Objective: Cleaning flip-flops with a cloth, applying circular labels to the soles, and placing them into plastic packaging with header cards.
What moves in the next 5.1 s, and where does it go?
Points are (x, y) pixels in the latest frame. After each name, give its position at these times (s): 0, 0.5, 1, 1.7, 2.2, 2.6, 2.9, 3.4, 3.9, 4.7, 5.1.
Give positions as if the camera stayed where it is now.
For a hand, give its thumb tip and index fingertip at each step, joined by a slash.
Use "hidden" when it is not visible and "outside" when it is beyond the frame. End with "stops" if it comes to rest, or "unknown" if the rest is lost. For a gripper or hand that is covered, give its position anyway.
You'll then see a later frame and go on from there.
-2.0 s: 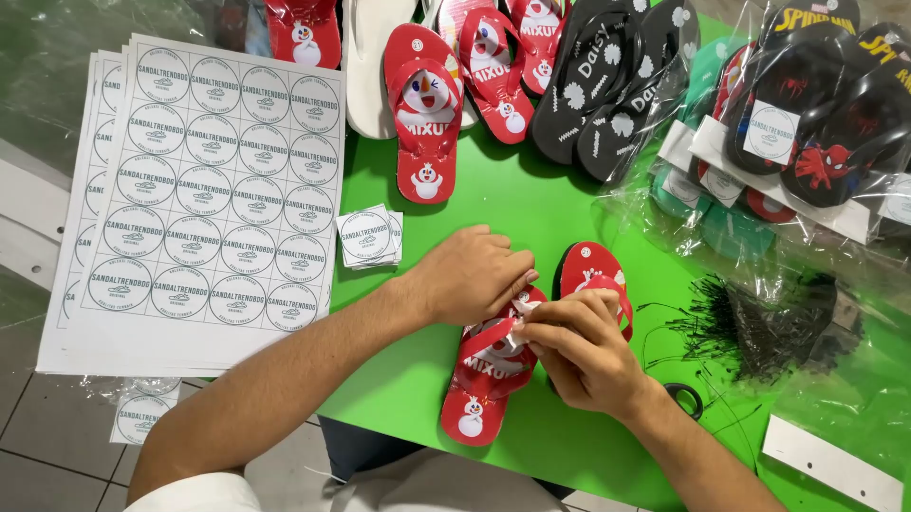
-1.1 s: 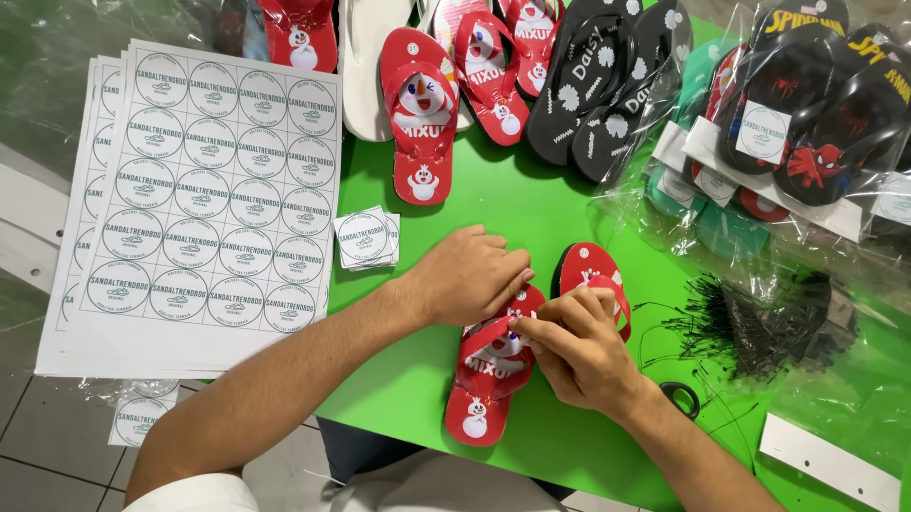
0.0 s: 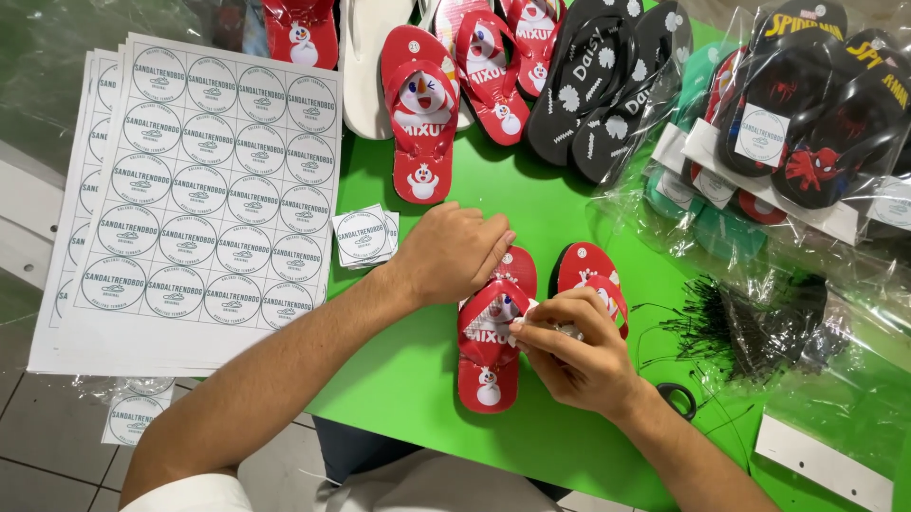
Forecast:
red Mixue child's flip-flop: (494, 330) (495, 323) (514, 329) (519, 323) (523, 320) (521, 320) (521, 320) (520, 323) (512, 338) (511, 329) (514, 325)
crumpled white cloth: (518, 324) (501, 345) (511, 321) (497, 326) (503, 356) (505, 332) (504, 337) (530, 356) (525, 316) (511, 323) (488, 349)
left hand: (510, 237)/(490, 247) (499, 227)/(478, 243) (511, 242)/(495, 247) (508, 237)/(495, 243) (508, 233)/(494, 241) (509, 233)/(496, 243) (514, 232)/(501, 250) (521, 238)/(514, 255) (531, 240)/(530, 269) (526, 227)/(527, 261) (527, 230)/(532, 260)
right hand: (520, 330)/(514, 331) (501, 360)/(495, 350) (517, 335)/(522, 325) (485, 358)/(495, 345) (510, 366)/(504, 369) (501, 368)/(497, 355) (500, 368)/(492, 359) (526, 377)/(528, 374) (531, 348)/(526, 337) (506, 356)/(503, 354) (484, 397)/(479, 383)

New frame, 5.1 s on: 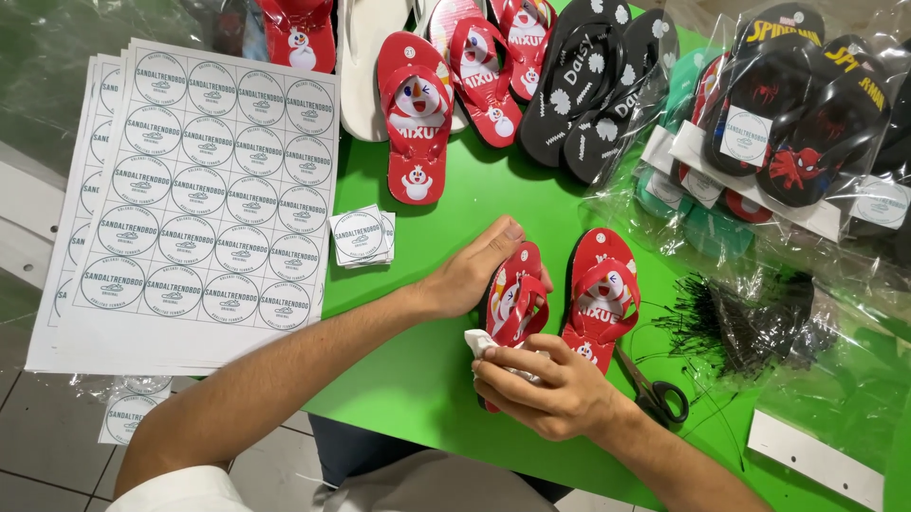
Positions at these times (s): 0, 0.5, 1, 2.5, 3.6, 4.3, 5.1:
red Mixue child's flip-flop: (511, 321) (504, 354) (501, 353) (502, 311) (511, 312) (513, 306) (512, 296)
crumpled white cloth: (485, 346) (507, 317) (513, 308) (566, 266) (501, 342) (495, 335) (516, 326)
left hand: (523, 228)/(528, 258) (536, 256)/(520, 285) (530, 254)/(530, 292) (530, 241)/(541, 261) (517, 228)/(509, 249) (520, 222)/(515, 246) (511, 217)/(559, 235)
right hand: (482, 393)/(476, 378) (532, 343)/(505, 335) (522, 321)/(516, 312) (583, 277)/(569, 258) (497, 364)/(492, 346) (503, 347)/(497, 332) (516, 331)/(512, 318)

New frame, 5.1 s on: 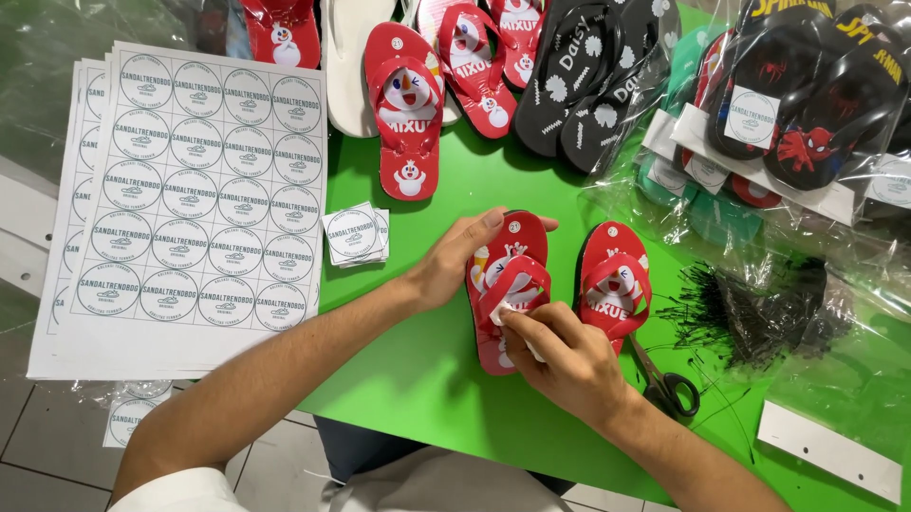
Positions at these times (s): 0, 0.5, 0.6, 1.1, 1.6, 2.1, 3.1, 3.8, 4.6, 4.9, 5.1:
red Mixue child's flip-flop: (507, 292) (501, 287) (501, 287) (501, 293) (502, 295) (508, 308) (505, 305) (513, 318) (500, 350) (502, 337) (502, 327)
crumpled white cloth: (512, 321) (494, 368) (495, 365) (494, 376) (488, 387) (516, 312) (490, 377) (568, 306) (531, 318) (556, 278) (558, 278)
left hand: (502, 210)/(555, 227) (473, 188)/(537, 229) (476, 189)/(536, 228) (477, 194)/(538, 234) (475, 193)/(539, 235) (492, 213)/(556, 254) (487, 208)/(558, 254) (520, 241)/(583, 238) (512, 270)/(564, 351) (524, 256)/(588, 269) (519, 243)/(575, 255)
right hand: (513, 326)/(508, 313) (497, 369)/(512, 377) (498, 370)/(497, 368) (498, 377)/(494, 379) (493, 386)/(489, 390) (518, 327)/(506, 328) (503, 378)/(493, 387) (576, 295)/(574, 286) (548, 330)/(515, 322) (571, 287)/(550, 276) (572, 282)/(553, 272)

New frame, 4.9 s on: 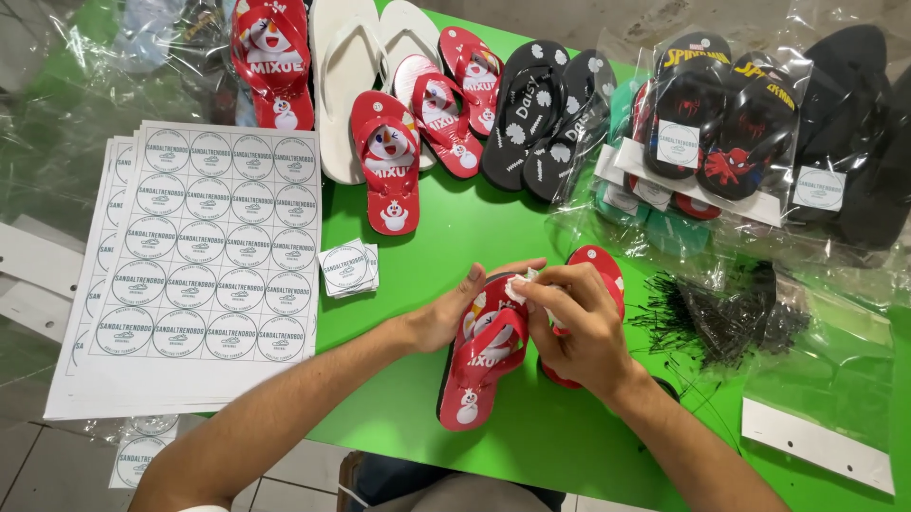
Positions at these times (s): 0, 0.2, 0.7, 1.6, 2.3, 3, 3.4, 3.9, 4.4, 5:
red Mixue child's flip-flop: (484, 350) (483, 340) (475, 315) (480, 309) (487, 287) stops
red Mixue child's flip-flop: (587, 313) (587, 313) (587, 313) (587, 313) (587, 313) (575, 317) (569, 319) (562, 320) stops
crumpled white cloth: (522, 287) (525, 288) (543, 296) (578, 310) (574, 323) (564, 338) (551, 378) (554, 342) (550, 347) (543, 352)
left hand: (491, 268)/(551, 279) (486, 258)/(539, 267) (474, 233)/(518, 244) (485, 239)/(498, 242) (548, 360)/(564, 300) (553, 383)/(575, 305) (544, 390)/(575, 305) (555, 390)/(572, 307) (552, 389)/(571, 306) (548, 384)/(570, 303)
right hand: (537, 295)/(517, 285) (538, 292)/(520, 283) (561, 300)/(540, 289) (583, 309)/(581, 310) (577, 329)/(575, 328) (560, 349)/(569, 352) (554, 385)/(554, 387) (556, 350)/(567, 354) (539, 354)/(543, 352) (549, 366)/(559, 367)

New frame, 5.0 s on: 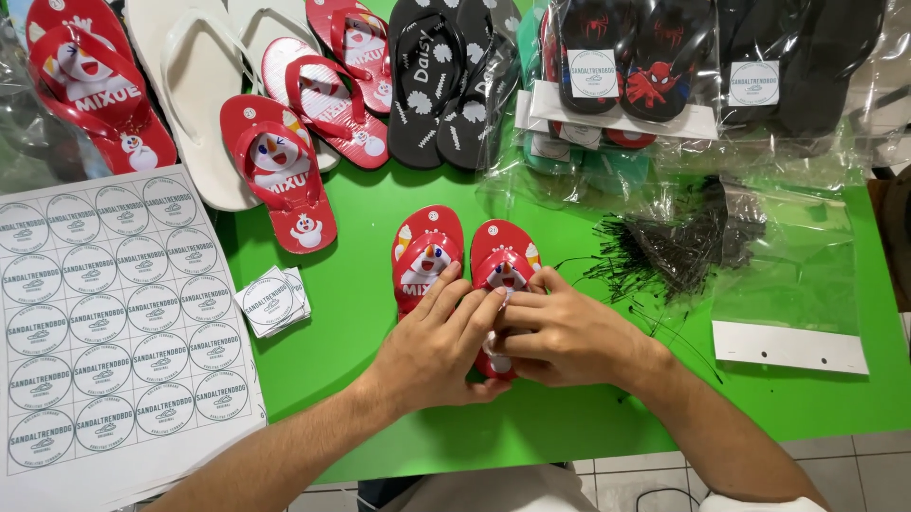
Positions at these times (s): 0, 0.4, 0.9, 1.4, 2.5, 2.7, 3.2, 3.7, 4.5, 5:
red Mixue child's flip-flop: (503, 299) (500, 298) (500, 298) (504, 309) (505, 312) (517, 327) (522, 336) (526, 338) (532, 347) (533, 344)
crumpled white cloth: (494, 340) (501, 330) (512, 368) (539, 241) (547, 256) (545, 250) (529, 273) (519, 280) (534, 285) (548, 255)
left hand: (509, 368)/(508, 285) (506, 368)/(506, 287) (501, 367)/(505, 288) (504, 389)/(505, 322) (504, 390)/(505, 329) (503, 403)/(516, 346) (499, 418)/(517, 358) (503, 403)/(520, 365) (498, 407)/(509, 390) (496, 412)/(514, 376)
right hand: (504, 353)/(513, 353) (516, 336)/(508, 342) (522, 369)/(521, 374) (533, 241)/(527, 232) (543, 254)/(534, 249) (541, 252)/(532, 232) (533, 285)/(517, 276) (530, 273)/(519, 269) (530, 302)/(517, 306) (543, 260)/(544, 253)

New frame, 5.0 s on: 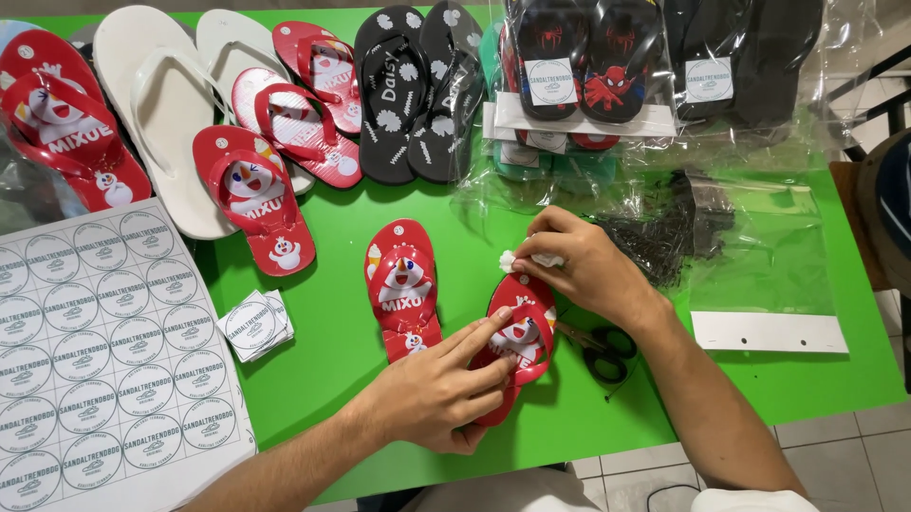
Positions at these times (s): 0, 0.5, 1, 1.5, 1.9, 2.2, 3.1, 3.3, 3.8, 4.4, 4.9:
red Mixue child's flip-flop: (515, 348) (512, 346) (511, 344) (511, 346) (510, 343) (494, 327) (481, 316) (482, 316) (480, 314) (472, 309) (472, 308)
crumpled white cloth: (521, 260) (507, 313) (520, 297) (515, 304) (540, 284) (529, 281) (543, 300) (535, 262) (535, 315) (496, 318) (499, 299)
left hand: (480, 419)/(496, 382) (493, 415)/(500, 380) (497, 419)/(506, 377) (497, 417)/(508, 373) (496, 417)/(508, 373) (494, 403)/(497, 363) (495, 390)/(491, 346) (495, 389)/(491, 347) (494, 387)/(492, 343) (494, 380)/(470, 357) (491, 391)/(480, 374)
right hand: (516, 265)/(517, 259) (501, 317)/(490, 313) (511, 298)/(502, 292) (511, 304)/(502, 300) (522, 297)/(522, 293) (518, 289)/(497, 283) (521, 324)/(525, 317) (511, 268)/(509, 257) (523, 337)/(522, 327) (496, 336)/(502, 332) (489, 316)/(474, 277)

